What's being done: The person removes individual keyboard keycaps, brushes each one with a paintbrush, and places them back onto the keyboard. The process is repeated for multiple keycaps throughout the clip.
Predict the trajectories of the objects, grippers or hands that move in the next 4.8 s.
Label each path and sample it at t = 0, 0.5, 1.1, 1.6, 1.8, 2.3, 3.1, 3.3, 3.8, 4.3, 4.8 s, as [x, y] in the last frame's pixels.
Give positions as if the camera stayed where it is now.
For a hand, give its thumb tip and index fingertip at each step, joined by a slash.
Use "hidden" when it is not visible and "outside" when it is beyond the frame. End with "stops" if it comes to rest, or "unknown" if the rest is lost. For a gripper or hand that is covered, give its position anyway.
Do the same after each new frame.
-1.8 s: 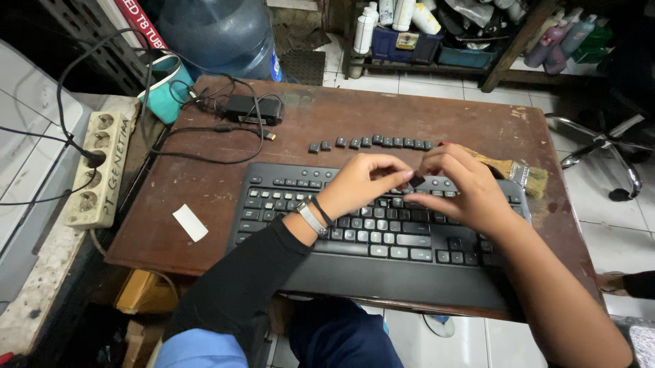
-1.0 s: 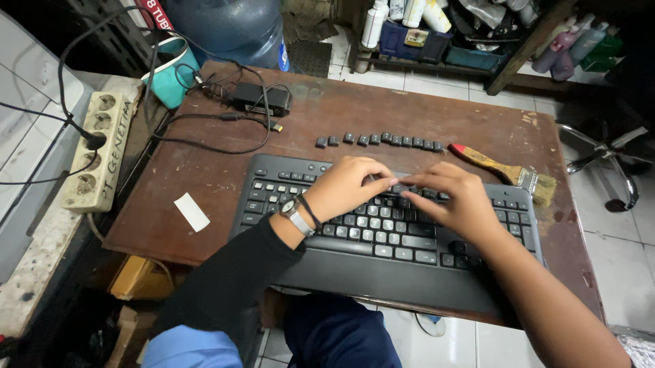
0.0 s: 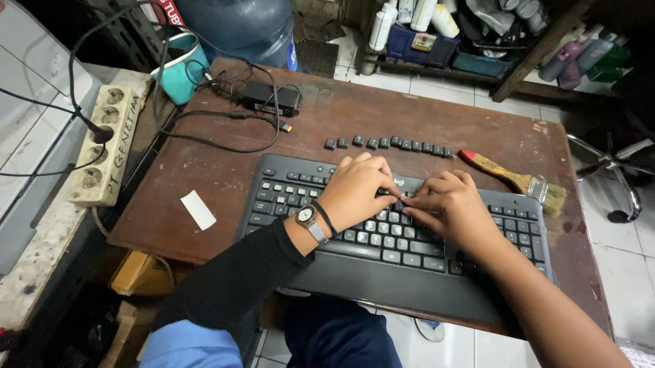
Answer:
wooden paintbrush with red tip: [515, 180] [515, 180] [515, 180] [515, 180] [515, 180] [515, 180] [515, 180] [515, 180] [515, 180] [515, 180] [577, 119]
black keycap: [447, 152] [447, 152] [447, 152] [447, 152] [447, 152] [447, 152] [447, 152] [447, 152] [441, 169] [422, 181] [422, 179]
left hand: [392, 201]/[393, 198] [395, 209]/[392, 201] [394, 202]/[395, 194] [395, 206]/[395, 198] [394, 207]/[392, 201] [393, 208]/[392, 202] [391, 179]/[392, 169] [396, 175]/[398, 166] [418, 182]/[421, 145] [429, 196]/[434, 168] [423, 193]/[430, 170]
right hand: [409, 211]/[410, 208] [406, 212]/[406, 203] [410, 213]/[411, 201] [408, 213]/[411, 203] [407, 214]/[408, 204] [408, 212]/[410, 207] [465, 160]/[472, 154] [455, 162]/[456, 138] [434, 182]/[442, 159] [459, 169]/[479, 120] [557, 123]/[585, 125]

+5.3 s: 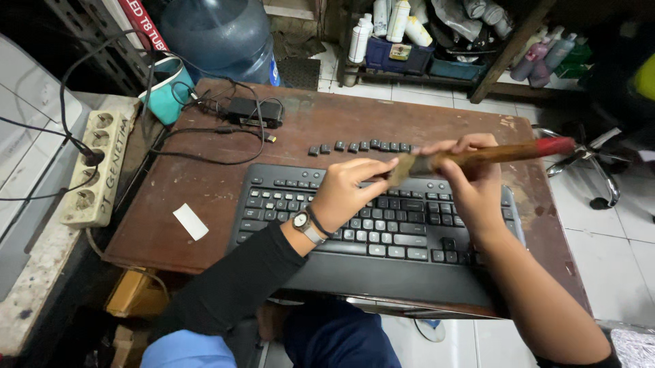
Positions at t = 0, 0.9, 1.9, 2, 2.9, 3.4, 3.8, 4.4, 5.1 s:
wooden paintbrush with red tip: [473, 157] [458, 175] [495, 152] [491, 166] [490, 189] [446, 194] [488, 172] [466, 160] [481, 168]
black keycap: [390, 174] [385, 172] [382, 179] [381, 179] [379, 183] [374, 175] [378, 175] [387, 177] [397, 180]
left hand: [390, 180]/[394, 164] [391, 178]/[394, 151] [397, 184]/[396, 160] [391, 186]/[392, 169] [382, 160]/[398, 191] [374, 158]/[399, 170] [376, 158]/[398, 179] [380, 164]/[376, 167] [392, 181]/[397, 168]
right hand: [436, 156]/[456, 150] [420, 167]/[442, 166] [462, 143]/[471, 144] [453, 158]/[467, 157] [458, 189]/[471, 179] [406, 190]/[421, 184] [458, 150]/[464, 160] [455, 157]/[464, 143] [402, 185]/[401, 171]

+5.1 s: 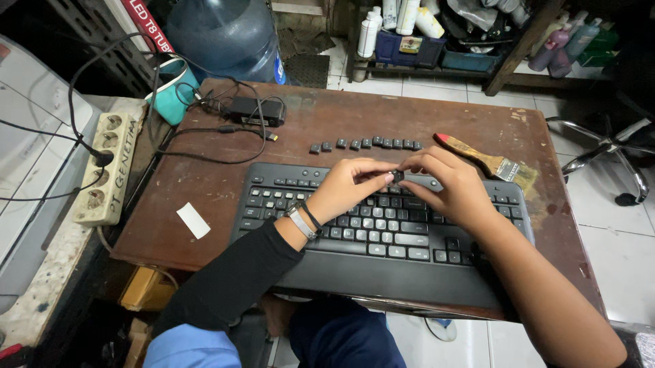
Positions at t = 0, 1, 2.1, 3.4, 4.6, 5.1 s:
black keycap: [397, 177] [391, 182] [382, 183] [370, 197] stops
left hand: [391, 178]/[397, 165] [383, 181]/[387, 175] [375, 191]/[379, 174] [365, 199]/[362, 197] stops
right hand: [401, 182]/[400, 168] [395, 187]/[391, 176] [388, 187]/[388, 177] [379, 201]/[377, 195] [376, 206]/[375, 196] [378, 207]/[376, 197]

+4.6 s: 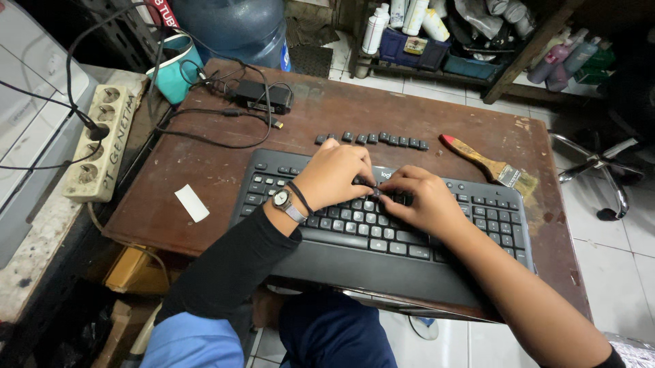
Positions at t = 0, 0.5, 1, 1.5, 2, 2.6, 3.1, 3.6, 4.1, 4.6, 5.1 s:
wooden paintbrush with red tip: [490, 167] [490, 167] [490, 167] [490, 167] [490, 167] [491, 151] [448, 176] [483, 164] [474, 164] [473, 156] [464, 159]
black keycap: [423, 145] [423, 145] [423, 145] [423, 145] [402, 158] [392, 146] [383, 139] [391, 139] [387, 134] [390, 140] [381, 145]
left hand: [369, 191]/[369, 188] [370, 193]/[370, 190] [368, 191]/[366, 190] [376, 163]/[374, 160] [398, 173]/[403, 147] [388, 160]/[399, 139] [385, 149]/[389, 127] [388, 150]/[393, 127] [384, 143]/[389, 126] [389, 148]/[390, 131] [387, 153]/[393, 140]
right hand: [381, 200]/[381, 190] [383, 202]/[381, 192] [386, 196]/[386, 196] [430, 156]/[431, 145] [398, 169]/[401, 149] [488, 163]/[493, 151] [393, 166]/[407, 156] [420, 149]/[426, 125] [422, 144]/[422, 130] [412, 145]/[415, 130] [402, 153]/[402, 138]

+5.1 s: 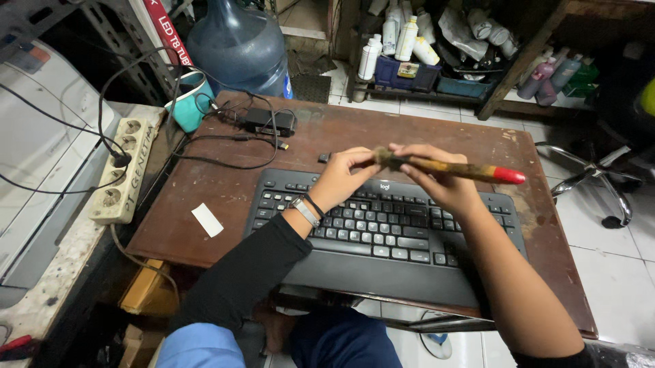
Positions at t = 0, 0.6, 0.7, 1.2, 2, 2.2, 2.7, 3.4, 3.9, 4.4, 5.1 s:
wooden paintbrush with red tip: [445, 168] [438, 167] [440, 165] [446, 163] [439, 175] [431, 180] [436, 176] [422, 169] [417, 181] [414, 179] [423, 195]
black keycap: [376, 160] hidden hidden hidden hidden hidden [381, 171] [375, 177] [370, 179] [378, 178] [376, 166]
left hand: [382, 167]/[386, 156] [379, 165]/[385, 156] [382, 169]/[387, 160] [383, 172]/[379, 154] [380, 180]/[383, 160] [378, 179]/[379, 163] [377, 177]/[379, 164] [373, 185]/[381, 171] [374, 185]/[382, 169] [380, 185]/[385, 168] [380, 168]/[388, 149]
right hand: [393, 166]/[392, 152] [391, 165]/[390, 149] [392, 163]/[393, 147] [401, 160]/[400, 147] [395, 171]/[397, 156] [392, 176]/[393, 161] [389, 178]/[391, 164] [386, 184]/[388, 171] [386, 179]/[389, 172] [390, 176]/[392, 169] [390, 173]/[384, 166]

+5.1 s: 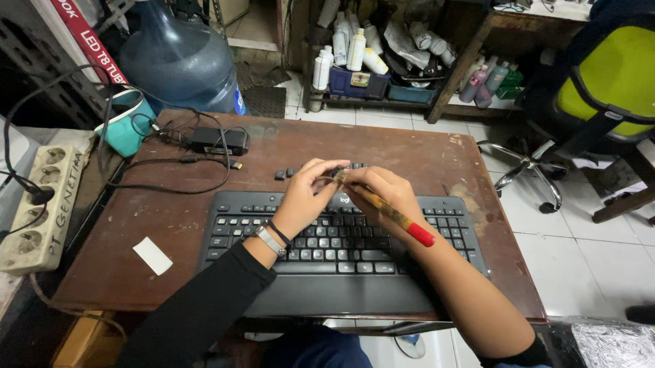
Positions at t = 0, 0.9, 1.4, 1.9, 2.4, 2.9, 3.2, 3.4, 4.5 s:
wooden paintbrush with red tip: [384, 208] [407, 190] [402, 188] [408, 182] [414, 186] [394, 205] [386, 191] [430, 161] [434, 172]
left hand: [340, 183]/[346, 163] [344, 183]/[344, 166] [345, 184]/[347, 168] [347, 187]/[350, 170] [343, 182]/[347, 163] [334, 178]/[331, 144] [339, 182]/[335, 140] [339, 174]/[333, 140] [337, 193]/[349, 157]
right hand: [350, 188]/[343, 182] [356, 178]/[359, 167] [353, 182]/[353, 172] [355, 177]/[357, 166] [362, 169]/[363, 161] [350, 189]/[346, 182] [357, 175]/[354, 165] [375, 155]/[382, 146] [348, 193]/[345, 180]

